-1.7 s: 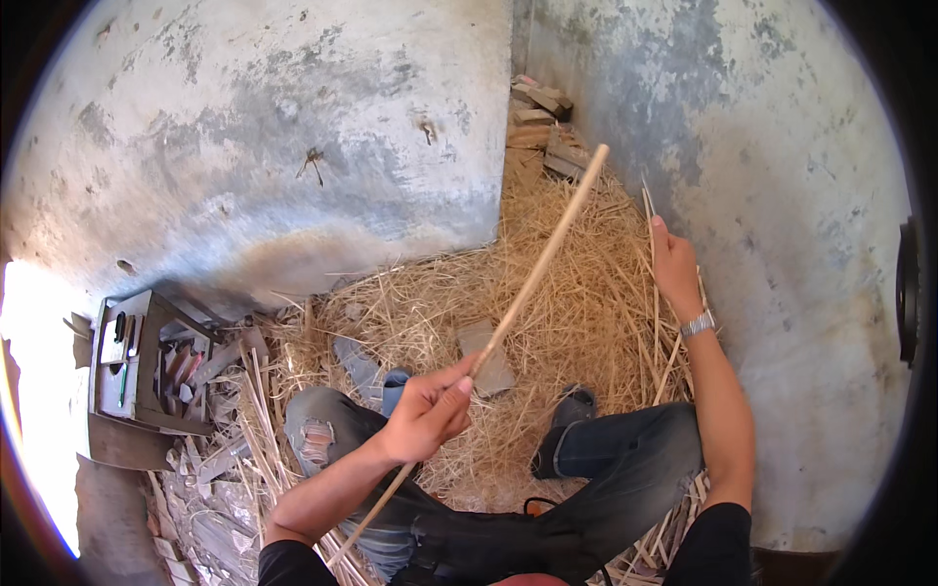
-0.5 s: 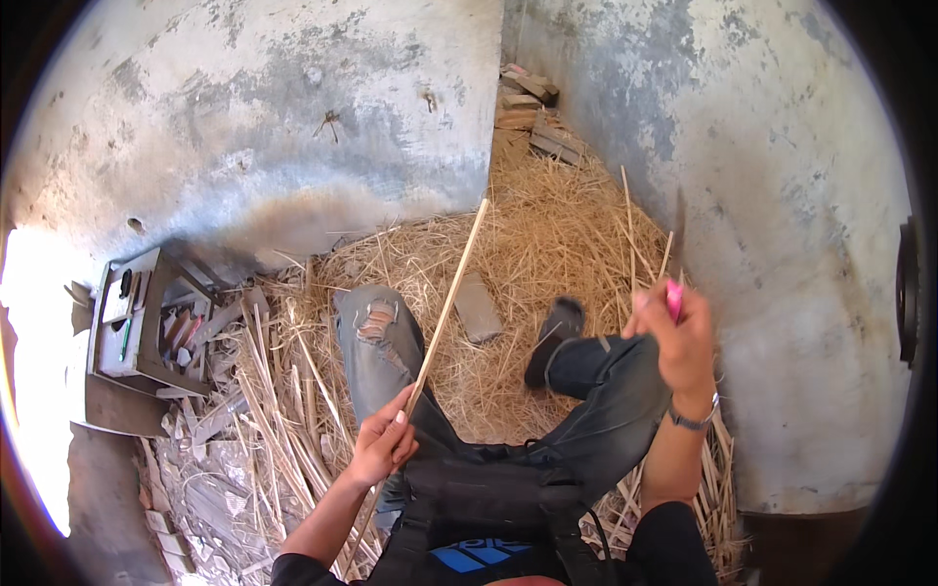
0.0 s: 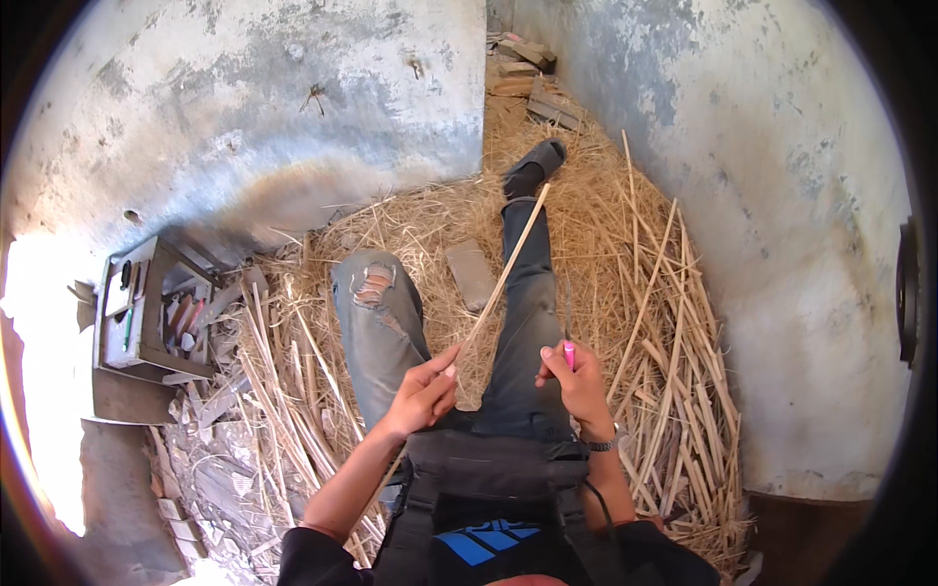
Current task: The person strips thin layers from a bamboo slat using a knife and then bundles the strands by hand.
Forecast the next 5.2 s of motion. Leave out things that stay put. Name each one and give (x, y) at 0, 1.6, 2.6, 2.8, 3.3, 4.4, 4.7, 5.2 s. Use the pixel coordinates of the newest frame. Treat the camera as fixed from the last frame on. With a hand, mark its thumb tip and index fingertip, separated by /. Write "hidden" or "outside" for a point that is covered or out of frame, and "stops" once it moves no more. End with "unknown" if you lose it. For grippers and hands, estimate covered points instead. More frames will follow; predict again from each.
long thin bamboo slat: (476, 325) (485, 300) (496, 283) (495, 279) (503, 264) (486, 270) (489, 282) (476, 295)
knife with pink handle: (569, 347) (495, 301) (548, 228) (490, 287) (502, 278) (514, 286) (534, 261) (532, 235)
left hand: (452, 366)/(465, 341) (454, 343)/(465, 333) (466, 317)/(479, 309) (464, 312)/(476, 304) (471, 298)/(484, 291) (473, 306)/(474, 292) (454, 326)/(460, 307) (438, 343)/(443, 322)
right hand: (548, 349)/(550, 369) (497, 300)/(503, 315) (551, 230)/(550, 247) (504, 281)/(505, 290) (508, 268)/(511, 283) (499, 293)/(507, 300) (537, 263)/(539, 278) (535, 236)/(535, 253)

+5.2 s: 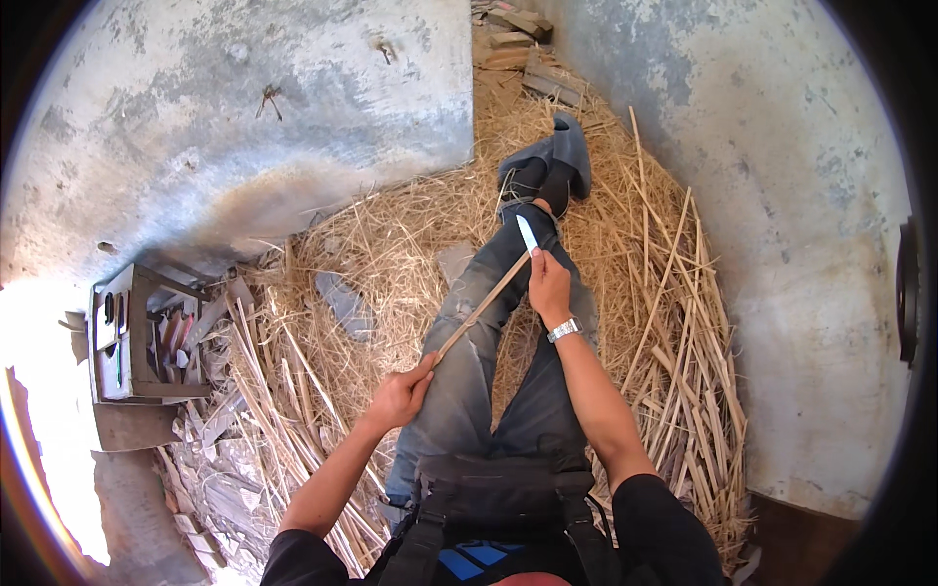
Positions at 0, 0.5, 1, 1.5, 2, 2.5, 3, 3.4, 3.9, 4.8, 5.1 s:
long thin bamboo slat: (469, 321) (472, 322) (490, 294) (491, 292) (498, 285) (487, 289) (485, 306) (486, 315) (482, 313) (499, 300) (508, 284)
knife with pink handle: (532, 246) (522, 267) (491, 305) (488, 318) (492, 309) (490, 334) (648, 301) (554, 245) (509, 275) (499, 322) (497, 308)
left hand: (429, 377)/(434, 353) (437, 371)/(441, 349) (457, 347)/(460, 326) (465, 340)/(472, 323) (466, 344)/(466, 320) (465, 337)/(465, 319) (451, 346)/(463, 332) (444, 357)/(455, 341) (451, 354)/(462, 337) (464, 343)/(475, 326) (469, 336)/(473, 310)
right hand: (536, 249)/(536, 266) (527, 272)/(526, 289) (497, 309)/(503, 327) (492, 318)/(498, 340) (478, 320)/(492, 323) (483, 345)/(486, 338) (630, 291)/(628, 292) (561, 253)/(563, 269) (521, 275)/(522, 290) (497, 325)/(499, 345) (481, 321)/(489, 329)

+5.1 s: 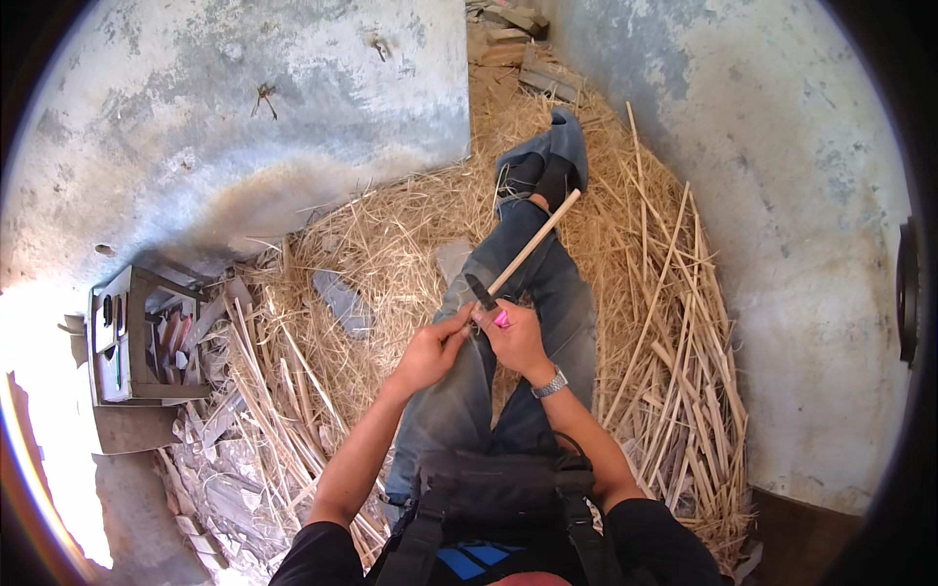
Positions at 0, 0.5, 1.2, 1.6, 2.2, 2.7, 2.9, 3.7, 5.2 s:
long thin bamboo slat: (501, 280) (485, 298) (479, 298) (486, 304) stops
knife with pink handle: (491, 305) (510, 298) (468, 325) (569, 233) (528, 254) (527, 260) (522, 264) (550, 250) (478, 327)
left hand: (464, 333)/(467, 307) (453, 342)/(462, 324) (449, 345)/(458, 328) (447, 354)/(460, 338) (444, 346)/(461, 334) (450, 349)/(463, 332) (445, 352)/(459, 335) (456, 357)/(461, 336) (456, 344)/(466, 331)
right hand: (475, 318)/(484, 326) (516, 305)/(507, 316) (472, 326)/(494, 334) (574, 229)/(576, 251) (523, 267)/(533, 289) (527, 266)/(539, 289) (526, 274)/(543, 289) (527, 254)/(529, 245) (487, 330)/(498, 342)

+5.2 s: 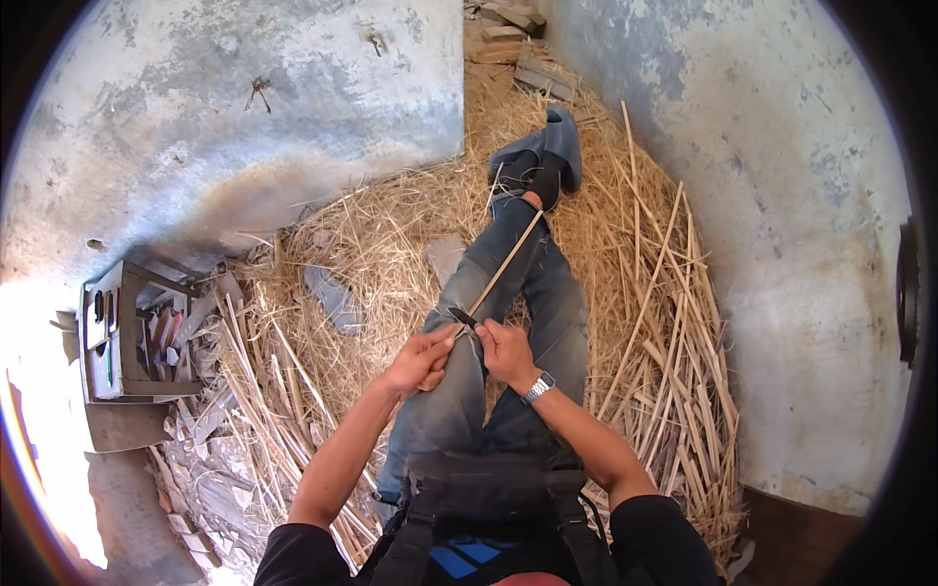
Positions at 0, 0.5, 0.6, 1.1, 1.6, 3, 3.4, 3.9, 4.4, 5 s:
long thin bamboo slat: (482, 296) (489, 278) (493, 275) (496, 291) (472, 283) (474, 297) (468, 296) (474, 293) (473, 301) (467, 308)
knife with pink handle: (472, 322) (521, 294) (518, 293) (550, 269) (496, 276) (541, 226) (492, 273) (558, 217) (533, 220) (538, 243)
left hand: (449, 340)/(460, 327) (461, 340)/(463, 312) (466, 340)/(466, 310) (452, 360)/(459, 330) (454, 325)/(459, 306) (457, 330)/(468, 314) (450, 334)/(461, 317) (455, 343)/(462, 325) (432, 354)/(439, 332) (429, 355)/(432, 337)
right hand: (480, 326)/(491, 338) (493, 302)/(494, 300) (489, 303)/(492, 302) (523, 264)/(514, 269) (499, 282)/(491, 294) (539, 234)/(551, 246) (494, 274)/(513, 282) (553, 220)/(544, 238) (535, 225)/(520, 238) (540, 246)/(540, 261)

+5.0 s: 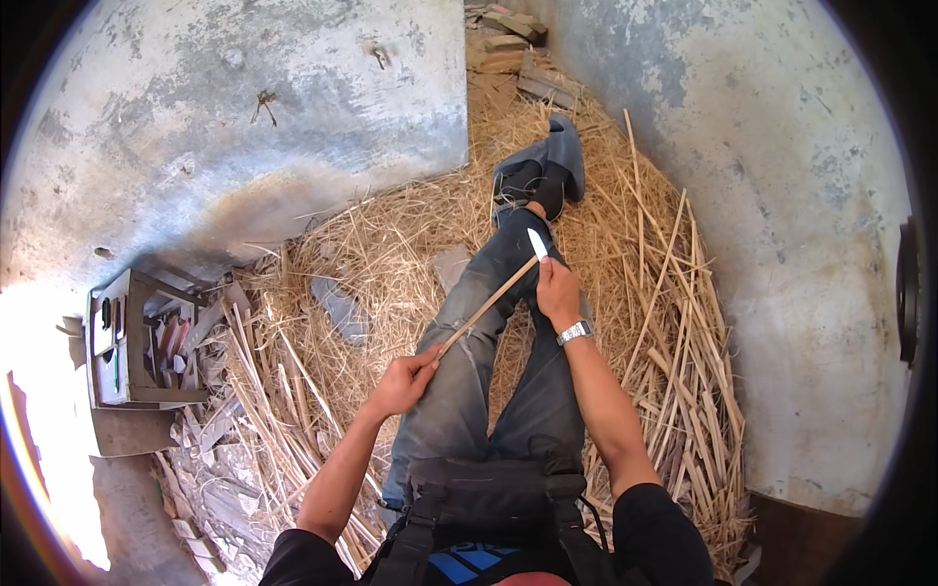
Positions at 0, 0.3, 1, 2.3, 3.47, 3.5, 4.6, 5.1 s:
long thin bamboo slat: (472, 319) (472, 323) (477, 322) (501, 299) (462, 272) (462, 272) (494, 290) (506, 289)
knife with pink handle: (542, 255) (535, 262) (518, 290) (484, 328) (585, 320) (601, 310) (478, 332) (495, 323)
left hand: (435, 366)/(437, 349) (440, 363)/(444, 343) (445, 364)/(453, 349) (473, 346)/(477, 330) (441, 322)/(434, 297) (439, 323)/(433, 296) (476, 347)/(482, 327) (468, 344)/(468, 316)
right hand: (543, 257)/(545, 273) (538, 264)/(538, 279) (519, 294)/(522, 314) (490, 335)/(489, 354) (621, 277)/(613, 291) (639, 272)/(629, 284) (491, 323)/(499, 362) (485, 328)/(492, 330)

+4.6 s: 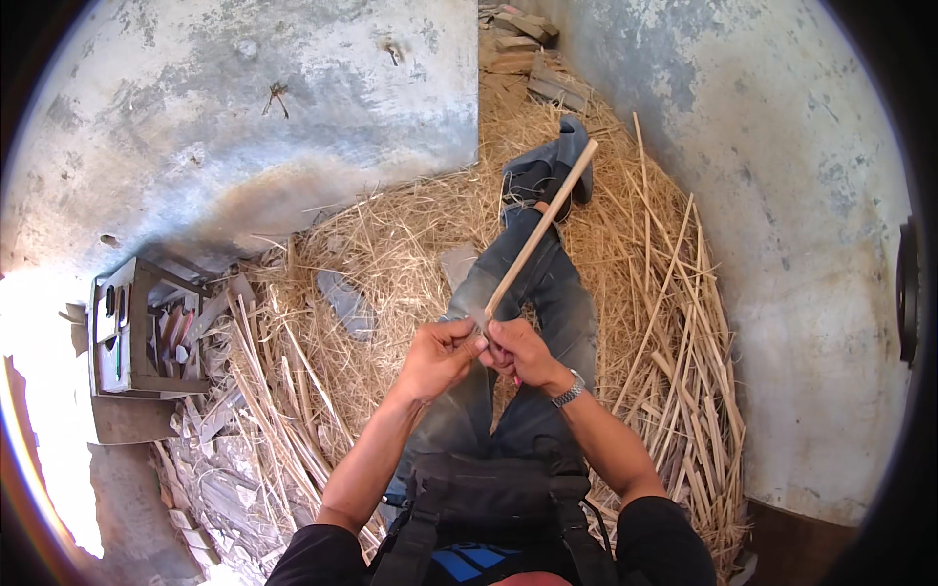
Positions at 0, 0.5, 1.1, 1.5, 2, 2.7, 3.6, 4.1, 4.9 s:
long thin bamboo slat: (503, 287) (514, 286) (511, 290) (399, 247) (487, 302) (480, 311) (485, 302) (487, 311) (477, 319)
knife with pink handle: (485, 328) (502, 320) (527, 313) (543, 332) (546, 273) (540, 257) (479, 320) (536, 252) (528, 252)
left hand: (482, 343)/(489, 324) (475, 340)/(475, 312) (484, 342)/(486, 314) (382, 308)/(377, 283) (443, 361)/(449, 337) (446, 354)/(447, 345) (453, 342)/(462, 347) (450, 346)/(466, 349) (446, 348)/(463, 352)
right hand: (498, 319)/(504, 359) (493, 324)/(499, 326) (500, 315)/(497, 326) (506, 343)/(507, 345) (510, 270)/(512, 271) (542, 258)/(539, 272) (487, 322)/(491, 336) (541, 252)/(543, 272) (533, 249)/(533, 261)

